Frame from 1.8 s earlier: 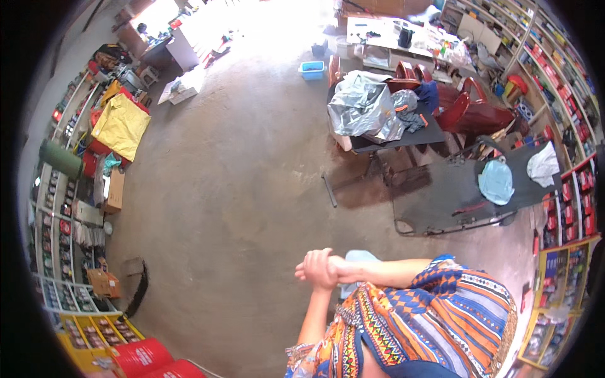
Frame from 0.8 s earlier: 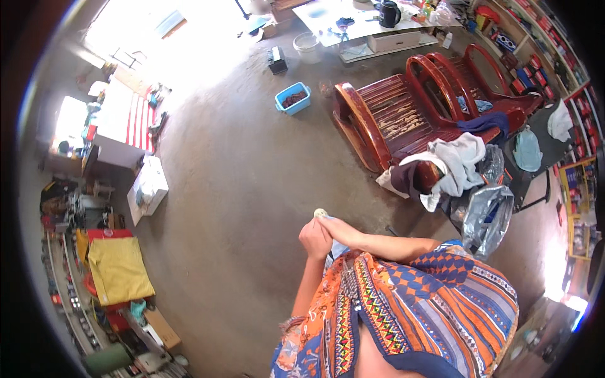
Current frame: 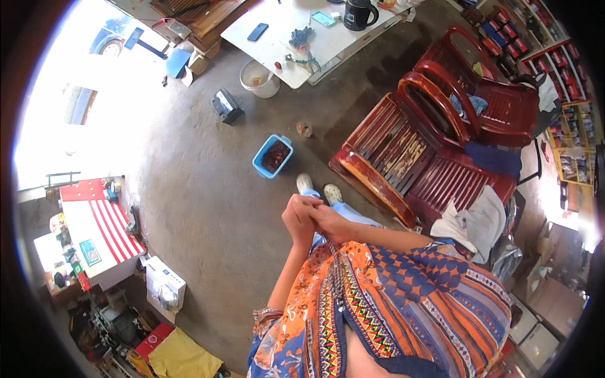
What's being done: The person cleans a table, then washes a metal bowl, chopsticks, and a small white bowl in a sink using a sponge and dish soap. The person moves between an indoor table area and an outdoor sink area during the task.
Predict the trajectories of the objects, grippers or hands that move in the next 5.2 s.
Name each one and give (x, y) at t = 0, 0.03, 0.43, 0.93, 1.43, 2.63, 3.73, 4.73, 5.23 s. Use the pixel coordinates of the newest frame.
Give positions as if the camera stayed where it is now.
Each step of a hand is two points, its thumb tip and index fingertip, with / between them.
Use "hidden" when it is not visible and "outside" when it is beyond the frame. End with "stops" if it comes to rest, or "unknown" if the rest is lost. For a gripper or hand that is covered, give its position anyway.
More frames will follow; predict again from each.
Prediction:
black electric kettle: (357, 14) (357, 14) (357, 14) (357, 14) (357, 14) (361, 22) (391, 15) outside outside
clear plastic bag of white buns: hidden hidden hidden outside outside outside outside (319, 10) (314, 15)
left hand: (297, 198)/(313, 203) (294, 189)/(310, 195) (287, 110)/(296, 120) (289, 81)/(294, 83) (312, 76)/(309, 77) (328, 48)/(324, 43) outside/(356, 2) (304, 20)/(314, 21) (305, 28)/(313, 29)
right hand: (302, 205)/(295, 208) (300, 197)/(292, 200) (291, 122)/(283, 125) (329, 62)/(330, 64) (368, 26)/(370, 25) (376, 34)/(377, 35) (406, 30)/(407, 30) outside outside

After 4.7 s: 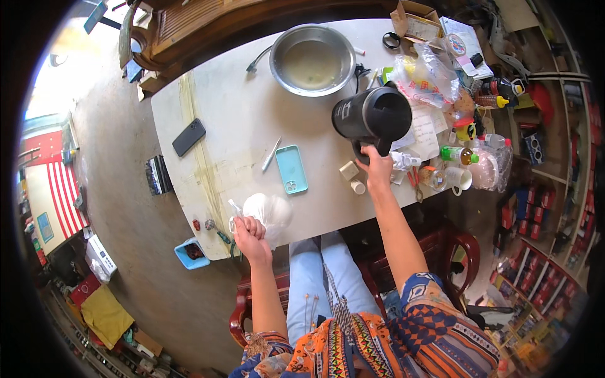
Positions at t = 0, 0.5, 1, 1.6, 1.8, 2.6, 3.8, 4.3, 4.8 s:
black electric kettle: (372, 116) (366, 108) (360, 114) stops
clear plastic bag of white buns: (266, 215) (254, 213) (246, 210) (250, 212) (256, 213) (256, 236) (256, 273) (261, 275) (266, 272)
large metal bowl: (312, 60) (312, 60) (312, 60) (312, 60) (316, 60) (239, 139) (200, 242) (209, 244) (215, 237)
white charger block: (349, 170) (349, 170) (349, 170) (349, 170) (349, 170) (349, 170) (350, 171) (371, 144) (377, 132)
small white bottle: (358, 187) (358, 187) (358, 187) (358, 187) (358, 187) (358, 187) (355, 183) (369, 152) hidden
left hand: (234, 216)/(247, 229) (238, 215)/(247, 227) (234, 213)/(243, 225) (226, 220)/(237, 233) (229, 225)/(239, 238) (227, 232)/(237, 228) (212, 286)/(218, 292) (217, 288)/(224, 295) (221, 284)/(226, 291)
right hand: (367, 148)/(368, 147) (370, 138)/(369, 139) (357, 141)/(356, 144) (316, 105)/(311, 110) (324, 88)/(319, 93) (269, 177)/(271, 184) (347, 183)/(361, 167) (369, 142)/(378, 127) (394, 171)/(394, 160)

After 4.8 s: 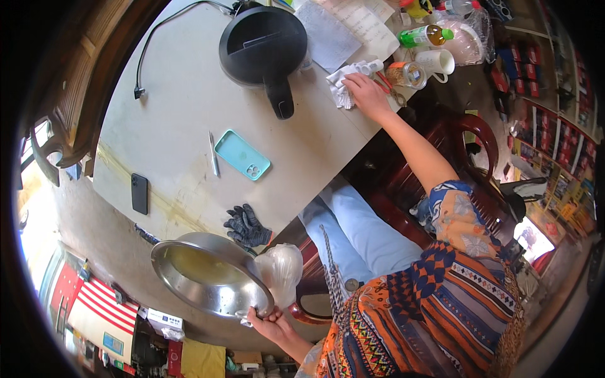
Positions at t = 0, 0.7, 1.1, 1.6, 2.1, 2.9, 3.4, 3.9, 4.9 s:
clear plastic bag of white buns: (280, 270) (280, 278) (286, 283) (296, 276) (290, 281) (300, 281) (294, 290) stops
large metal bowl: (212, 277) (219, 285) (229, 295) (238, 293) (233, 300) (241, 299) (241, 307) stops
white wiping cloth: (350, 82) (310, 157) (295, 117) (229, 109) (302, 175) (293, 185) (313, 152) (279, 198) (253, 216)
left hand: (247, 309)/(256, 311) (251, 312)/(257, 314) (262, 320)/(266, 318) (273, 318)/(274, 312) (268, 320)/(272, 316) (272, 322)/(274, 319) (271, 329)/(275, 330) (274, 335)/(276, 332) (277, 329)/(282, 329)
right hand: (354, 88)/(347, 77) (319, 154)/(319, 143) (301, 115)/(297, 107) (236, 106)/(227, 105) (314, 167)/(305, 161) (306, 175)/(300, 167) (318, 155)/(317, 144) (291, 196)/(285, 189) (257, 143)/(260, 138)

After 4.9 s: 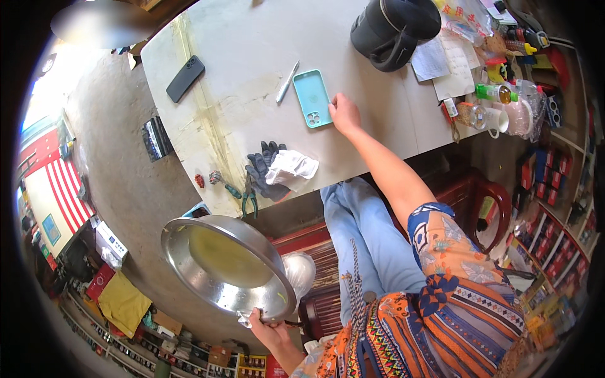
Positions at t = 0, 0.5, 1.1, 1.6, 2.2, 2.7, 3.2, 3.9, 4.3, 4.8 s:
clear plastic bag of white buns: (299, 274) (297, 264) (269, 244) (249, 225) (268, 212) (285, 205) (285, 212) (278, 221) (288, 229) (287, 226)
large metal bowl: (228, 267) (224, 259) (207, 235) (183, 209) (201, 206) (217, 200) (212, 210) (211, 215) (221, 221) (222, 221)
white wiping cloth: (292, 169) (292, 169) (292, 169) (292, 169) (292, 169) (292, 169) (292, 169) (302, 29) outside outside
turquoise phone case: (313, 98) (410, 104) stops
white pen: (287, 82) (287, 82) (299, 72) (396, 101) (395, 105) stops
left hand: (251, 309)/(256, 312) (248, 303)/(254, 304) (220, 280)/(225, 278) (195, 257)/(200, 255) (213, 250)/(220, 251) (228, 247)/(232, 244) (226, 260)/(230, 259) (225, 262)/(231, 261) (235, 268)/(241, 264) (232, 265)/(237, 261)
right hand: (331, 106)/(337, 104) (428, 121)/(433, 117) (299, 91)/(309, 94) (383, 108)/(389, 116) (268, 6)/(259, 1) outside (285, 105)/(280, 99) (308, 39)/(314, 36) outside outside

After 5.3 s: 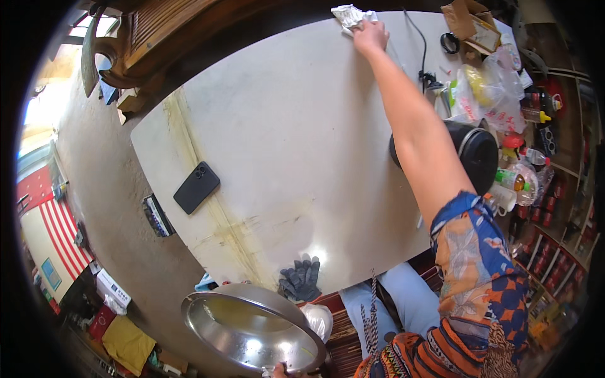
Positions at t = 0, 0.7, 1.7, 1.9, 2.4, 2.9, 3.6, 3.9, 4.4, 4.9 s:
clear plastic bag of white buns: (317, 321) (319, 323) (309, 323) (307, 322) (310, 330) (329, 338) (315, 343) (312, 341) (324, 337) (335, 346)
large metal bowl: (253, 331) (252, 330) (261, 334) (259, 340) (257, 348) (273, 354) (260, 355) (259, 354) (265, 348) (269, 354)
white wiping cloth: (354, 19) (361, 43) (245, 70) (203, 114) (255, 200) (263, 261) (309, 229) (298, 200) (341, 233) (333, 99)
left hand: (286, 365)/(279, 360) (289, 368)/(277, 362) (276, 367)/(271, 357) (274, 371)/(271, 361) outside/(276, 370) outside/(290, 377) outside/(283, 375) outside/(281, 373) outside/(287, 372) outside
right hand: (353, 31)/(353, 29) (363, 56)/(363, 48) (225, 76)/(221, 70) (209, 104)/(204, 104) (256, 224)/(243, 223) (264, 250)/(254, 248) (317, 247)/(307, 253) (300, 194)/(276, 191) (346, 239)/(333, 240) (331, 106)/(326, 94)

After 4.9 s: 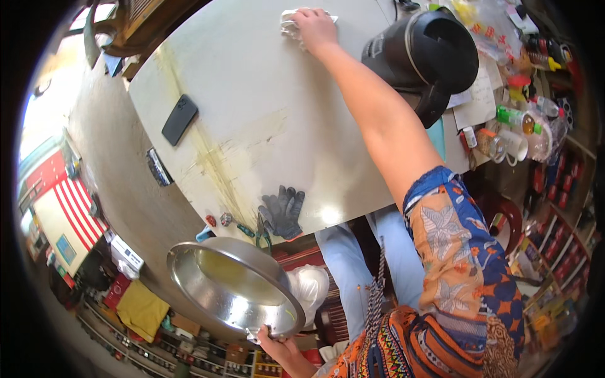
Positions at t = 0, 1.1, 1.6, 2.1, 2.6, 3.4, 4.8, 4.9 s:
clear plastic bag of white buns: (308, 288) (254, 294) (262, 289) (269, 290) (274, 296) (259, 341) (249, 357) (251, 358)
large metal bowl: (236, 288) (196, 283) (204, 281) (213, 282) (217, 284) (214, 323) (243, 359) (247, 360)
white wiping cloth: (301, 25) (379, 219) (350, 77) (362, 222) (346, 213) (333, 232) (156, 247) (156, 255)
left hand: (260, 325)/(262, 321) (211, 320)/(213, 314) (217, 317)/(220, 314) (224, 319)/(224, 315) (232, 322)/(232, 321) (240, 350)/(243, 353) (258, 363)/(259, 365) (261, 363)/(260, 364)
right hand: (300, 31)/(293, 20) (389, 220)/(381, 210) (353, 83)/(355, 69) (369, 221)/(359, 216) (356, 218)/(349, 214) (329, 226)/(324, 223) (155, 251)/(155, 244) (152, 258)/(152, 252)

